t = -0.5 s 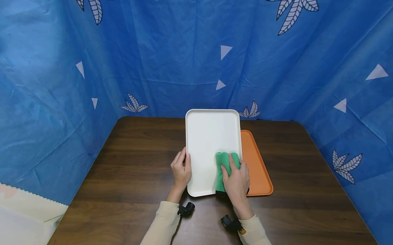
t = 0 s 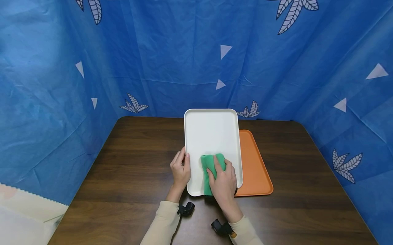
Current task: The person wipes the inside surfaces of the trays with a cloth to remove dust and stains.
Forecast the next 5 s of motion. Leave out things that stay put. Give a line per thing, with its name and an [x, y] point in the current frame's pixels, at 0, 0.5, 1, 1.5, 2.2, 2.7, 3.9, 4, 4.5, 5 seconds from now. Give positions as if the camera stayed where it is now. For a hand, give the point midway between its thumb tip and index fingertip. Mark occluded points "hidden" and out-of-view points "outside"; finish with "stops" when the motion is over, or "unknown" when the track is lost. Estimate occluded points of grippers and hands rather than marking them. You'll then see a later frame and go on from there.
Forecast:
green cloth: [215, 175] [205, 180] [212, 178] [227, 177] [227, 178] [216, 181] [213, 184] [216, 184] [230, 181] [228, 182]
right hand: [210, 164] [196, 170] [206, 169] [222, 166] [225, 167] [211, 170] [207, 174] [210, 174] [225, 170] [224, 170]

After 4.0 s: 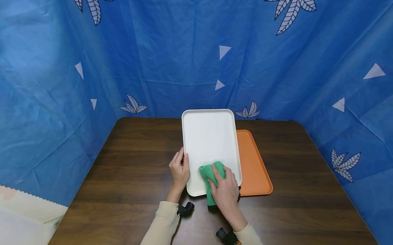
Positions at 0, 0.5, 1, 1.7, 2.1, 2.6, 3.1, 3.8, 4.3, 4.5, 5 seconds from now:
green cloth: [216, 184] [229, 181] [227, 182] [211, 189] [204, 193] [203, 196] [215, 195] [230, 190] [234, 188] [237, 185] [256, 176]
right hand: [210, 174] [224, 170] [223, 170] [204, 177] [196, 182] [195, 186] [207, 184] [225, 179] [230, 176] [234, 173] [256, 165]

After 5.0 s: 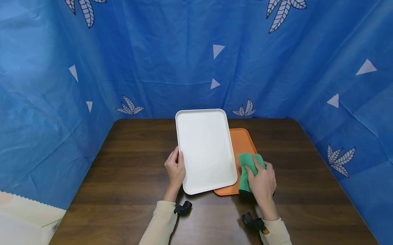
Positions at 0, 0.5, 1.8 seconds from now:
white tray: [206, 150] [199, 148] [178, 161]
green cloth: [252, 174] [268, 170] [278, 170]
left hand: [179, 150] [168, 148] [151, 158]
right hand: [251, 162] [268, 158] [279, 160]

